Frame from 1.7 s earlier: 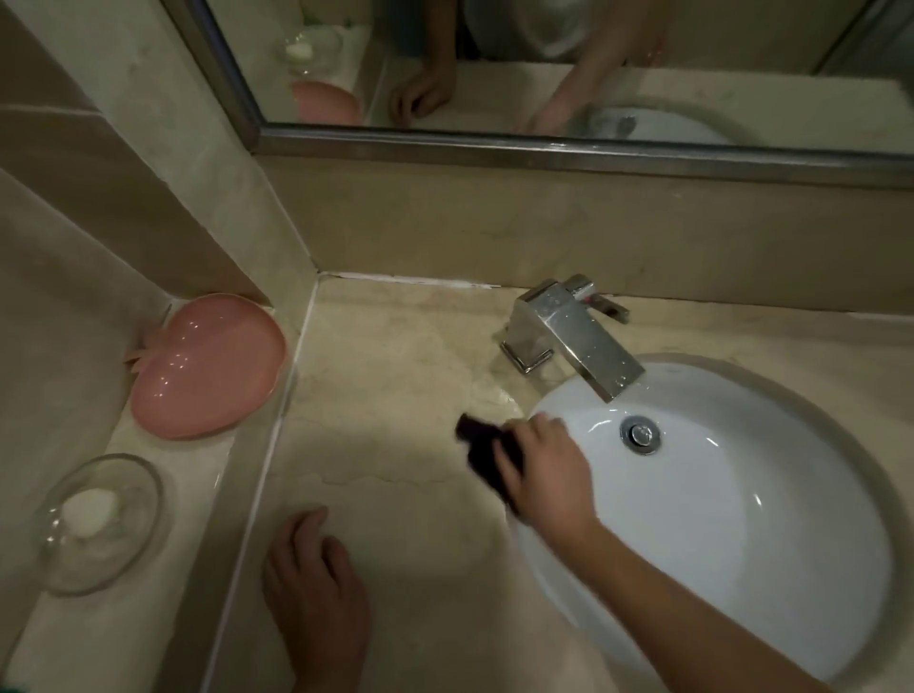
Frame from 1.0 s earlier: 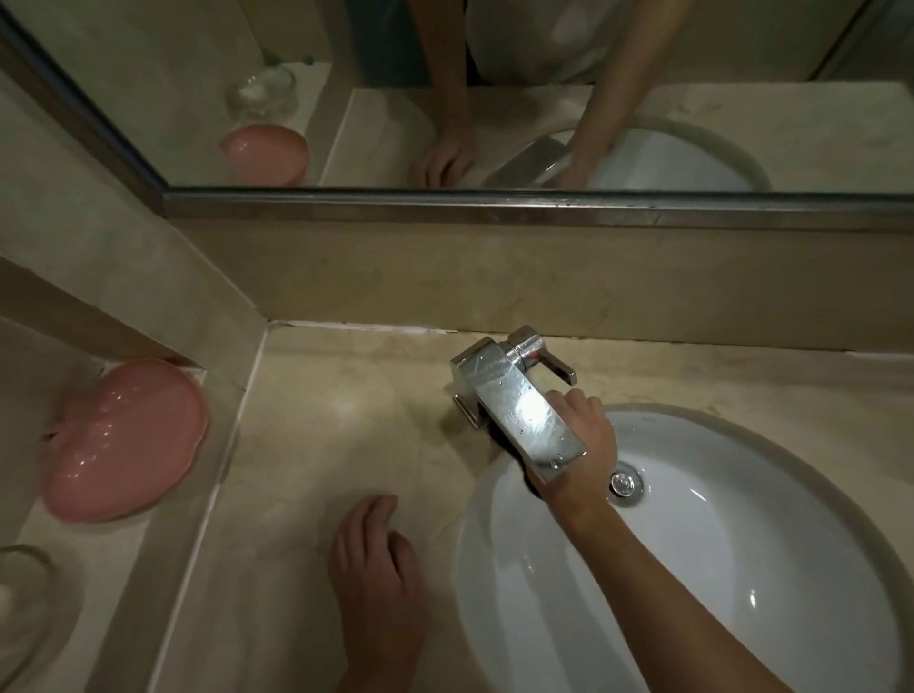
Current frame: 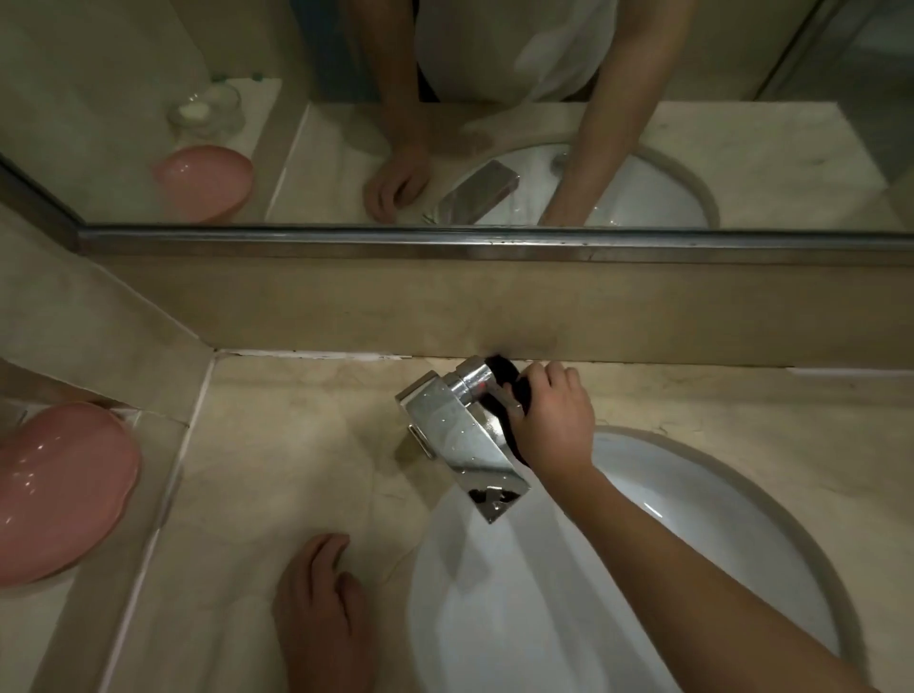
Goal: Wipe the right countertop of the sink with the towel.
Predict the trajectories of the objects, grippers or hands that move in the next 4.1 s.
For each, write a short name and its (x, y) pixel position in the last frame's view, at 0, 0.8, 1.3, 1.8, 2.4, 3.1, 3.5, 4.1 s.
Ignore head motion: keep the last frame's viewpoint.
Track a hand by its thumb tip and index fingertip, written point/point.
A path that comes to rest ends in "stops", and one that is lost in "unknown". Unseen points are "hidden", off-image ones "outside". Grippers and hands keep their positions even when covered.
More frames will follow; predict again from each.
dark navy towel: (510, 403) (668, 405) (805, 533) (790, 457) (791, 512) (889, 576) outside (902, 464)
right hand: (509, 392)/(530, 391) (682, 389)/(702, 394) (823, 500)/(829, 496) (795, 451)/(800, 444) (808, 513)/(814, 506) outside outside outside

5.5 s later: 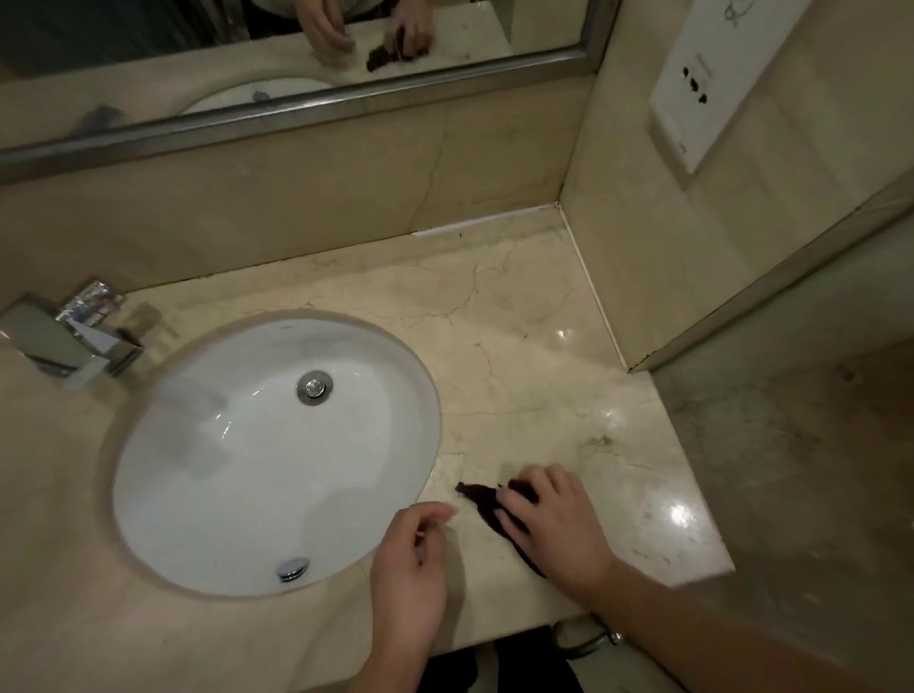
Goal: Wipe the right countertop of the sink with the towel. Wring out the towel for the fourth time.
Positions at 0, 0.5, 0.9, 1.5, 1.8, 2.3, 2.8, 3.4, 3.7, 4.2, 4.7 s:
dark navy towel: (498, 512) (530, 504) (602, 490) (656, 500) (390, 549) (445, 434) (432, 509) (84, 641) (222, 584) (128, 575) (63, 549)
left hand: (431, 531)/(452, 517) (471, 548)/(497, 543) (471, 556)/(497, 554) (458, 566)/(481, 562) (391, 596)/(412, 584) (305, 669)/(322, 657) (204, 674)/(220, 664) outside outside (83, 522)/(140, 500) (40, 620)/outside
right hand: (498, 510)/(507, 502) (530, 499)/(537, 490) (606, 486)/(612, 482) (664, 498)/(670, 491) (407, 579)/(407, 563) (456, 444)/(466, 437) (429, 507)/(445, 495) (86, 665)/(100, 652) (215, 573)/(236, 564) (53, 532)/(104, 496) (82, 587)/(99, 483)

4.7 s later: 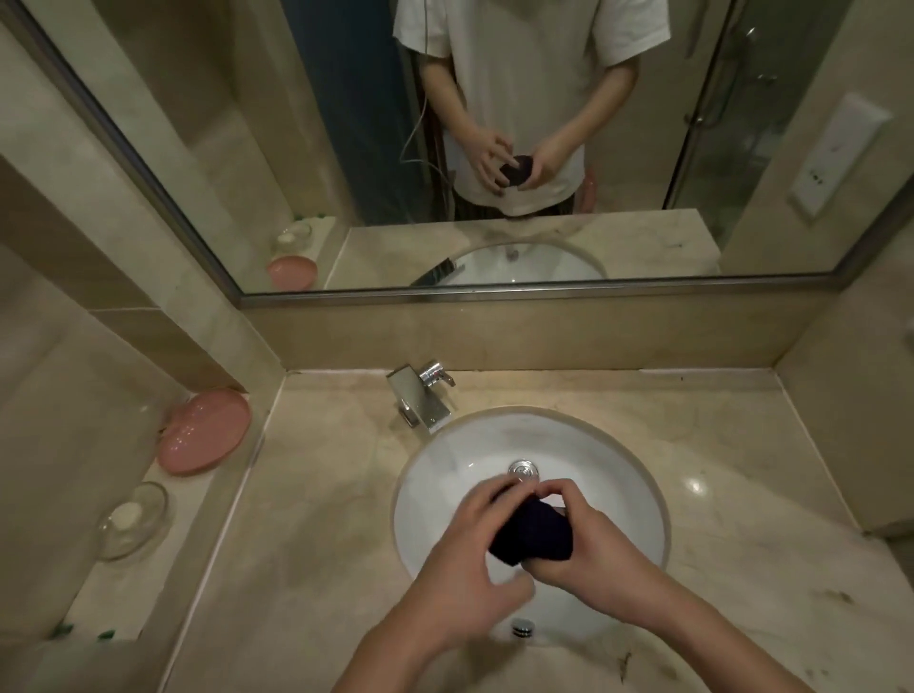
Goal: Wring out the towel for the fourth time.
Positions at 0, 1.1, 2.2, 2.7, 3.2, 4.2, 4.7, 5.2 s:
dark navy towel: (533, 530) (484, 505) (507, 526) (510, 534) (525, 549) (527, 521) (545, 502) (540, 534)
left hand: (524, 570)/(539, 471) (498, 495)/(500, 485) (503, 512)/(513, 496) (507, 523)/(532, 519) (550, 534)/(591, 528) (525, 531)/(528, 535) (578, 545)/(558, 538) (562, 569)/(551, 564)
right hand: (525, 560)/(531, 496) (510, 505)/(506, 501) (513, 498)/(510, 493) (508, 516)/(492, 519) (502, 487)/(480, 487) (537, 482)/(527, 474) (524, 446)/(514, 436) (529, 491)/(512, 478)

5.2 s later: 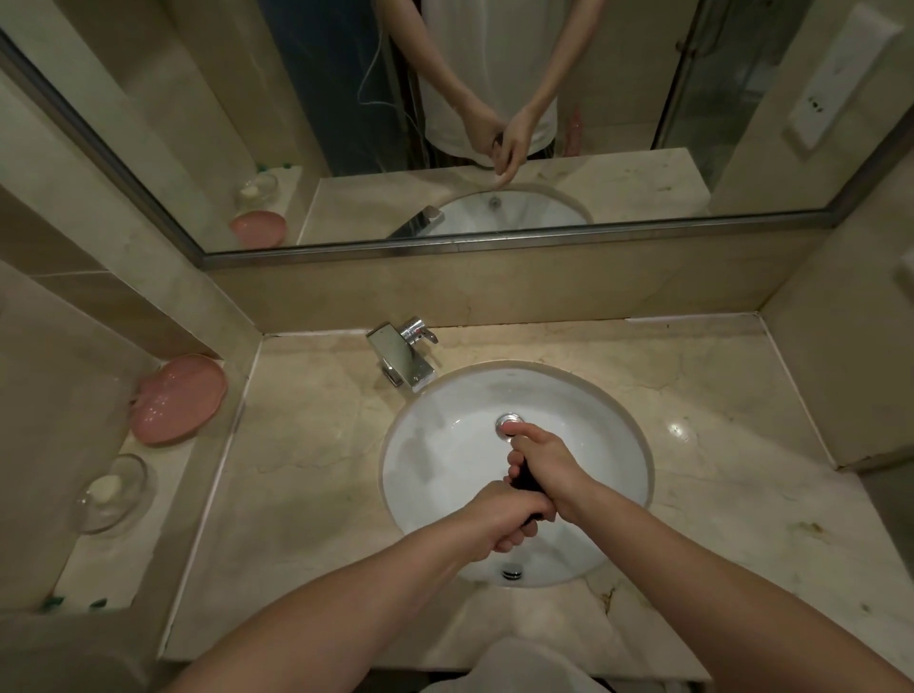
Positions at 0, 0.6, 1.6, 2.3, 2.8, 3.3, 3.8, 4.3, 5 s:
dark navy towel: (527, 486) (517, 493) (523, 493) (545, 509) (536, 506) (506, 432) (499, 426) (495, 476) (485, 505)
left hand: (548, 518)/(538, 514) (521, 505)/(520, 516) (551, 529)/(538, 531) (568, 542)/(558, 539) (541, 503)/(537, 506) (508, 436)/(504, 446) (514, 464)/(503, 452) (495, 469)/(480, 442) (486, 467)/(475, 480)
right hand: (515, 445)/(498, 433) (525, 467)/(515, 462) (518, 445)/(499, 431) (537, 456)/(517, 470) (542, 452)/(525, 456) (521, 390)/(499, 393) (500, 376)/(484, 385) (512, 490)/(507, 454) (511, 482)/(509, 487)

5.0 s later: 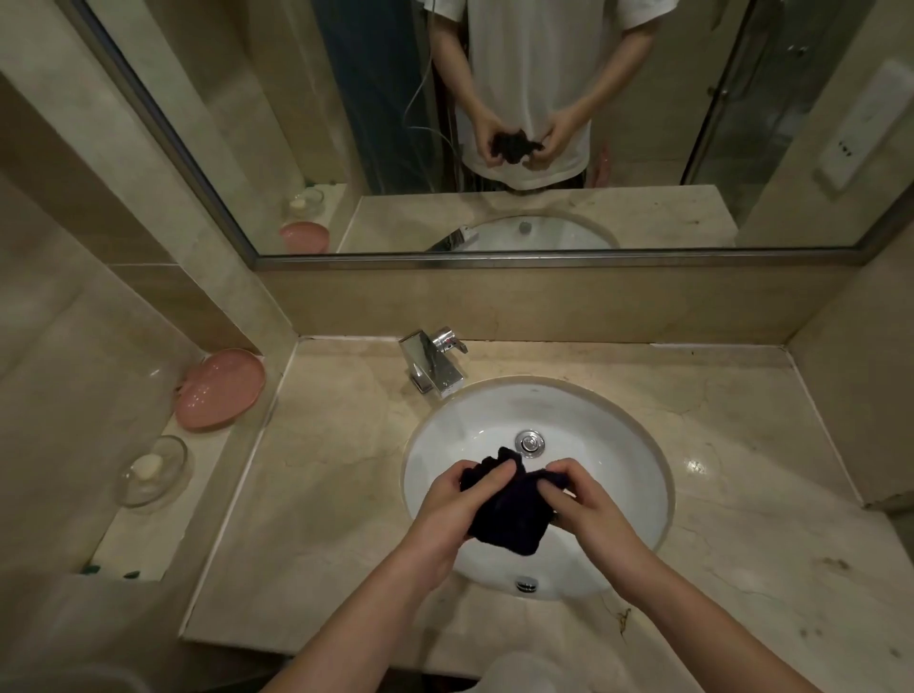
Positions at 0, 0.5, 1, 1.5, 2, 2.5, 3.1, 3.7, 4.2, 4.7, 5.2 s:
dark navy towel: (510, 504) (523, 490) (538, 475) (511, 476) (520, 482) (533, 488) (537, 505) (519, 501) (511, 480) (499, 484) (498, 480)
left hand: (514, 466)/(501, 481) (480, 474)/(507, 473) (533, 494)/(534, 492) (517, 443)/(518, 418) (492, 487)/(465, 418) (453, 459)/(461, 446) (487, 475)/(504, 450) (526, 456)/(532, 435) (491, 441)/(504, 418) (464, 446)/(460, 445) (463, 477)/(441, 448)
right hand: (536, 485)/(534, 490) (556, 435)/(551, 428) (596, 380)/(583, 376) (529, 470)/(536, 427) (565, 465)/(563, 411) (581, 456)/(582, 464) (583, 444)/(576, 444) (572, 442)/(543, 448) (559, 467)/(519, 452) (542, 494)/(588, 405) (554, 460)/(555, 419)

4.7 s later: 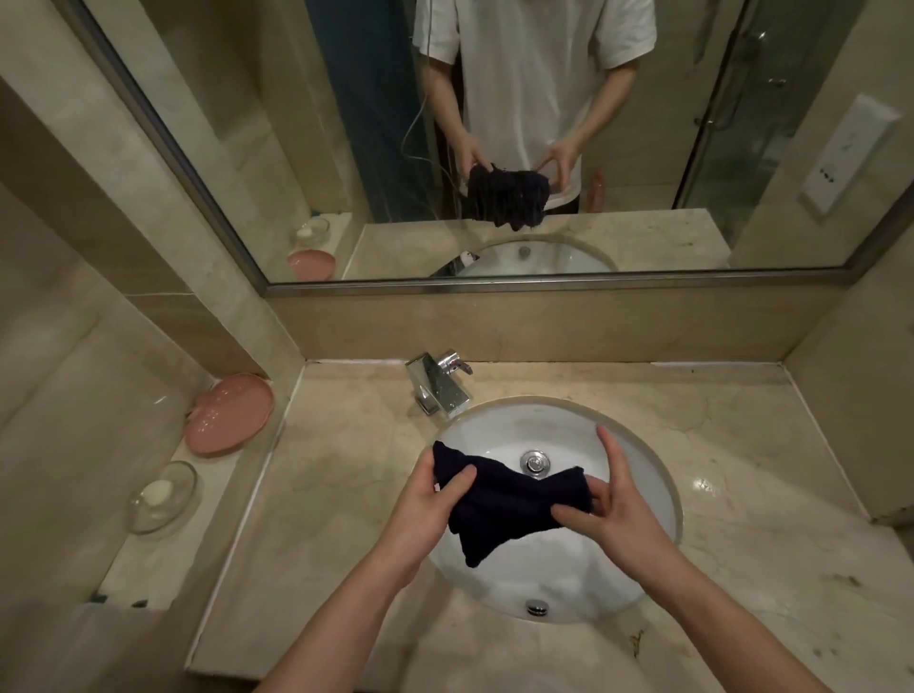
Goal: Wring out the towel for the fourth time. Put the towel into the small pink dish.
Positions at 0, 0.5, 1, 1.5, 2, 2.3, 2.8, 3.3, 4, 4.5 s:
dark navy towel: (508, 503) (508, 499) (525, 493) (517, 557) (528, 515) (516, 515) (481, 516) (337, 494) (221, 406) (225, 412)
left hand: (474, 466)/(469, 465) (473, 497)/(451, 469) (463, 489)/(453, 492) (531, 526)/(548, 514) (500, 499)/(503, 471) (491, 495)/(491, 483) (448, 516)/(421, 494) (310, 515)/(287, 496) (208, 430)/(192, 424) (211, 438)/(207, 411)
right hand: (551, 512)/(593, 423) (562, 478)/(562, 438) (578, 472)/(574, 476) (537, 470)/(531, 465) (548, 517)/(582, 440) (539, 522)/(531, 499) (494, 474)/(486, 479) (362, 470)/(361, 440) (229, 380)/(221, 371) (239, 389)/(228, 372)

